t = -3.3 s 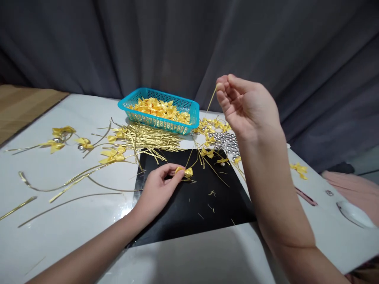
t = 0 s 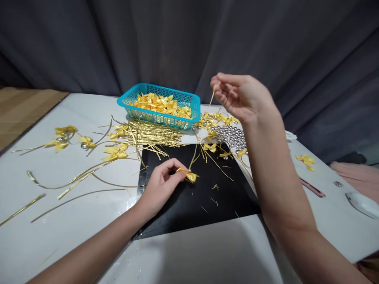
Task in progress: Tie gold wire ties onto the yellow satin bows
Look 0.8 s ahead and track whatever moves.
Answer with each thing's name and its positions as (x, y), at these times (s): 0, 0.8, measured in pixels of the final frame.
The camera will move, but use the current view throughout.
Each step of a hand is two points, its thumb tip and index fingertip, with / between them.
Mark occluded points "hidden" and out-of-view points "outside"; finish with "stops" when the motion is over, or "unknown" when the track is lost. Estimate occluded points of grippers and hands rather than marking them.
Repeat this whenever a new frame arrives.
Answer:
yellow satin bow: (188, 175) (193, 190)
gold wire tie: (200, 133) (201, 151)
left hand: (189, 170)/(188, 175) (195, 180)/(202, 180)
right hand: (218, 77)/(215, 81) (205, 107)/(208, 110)

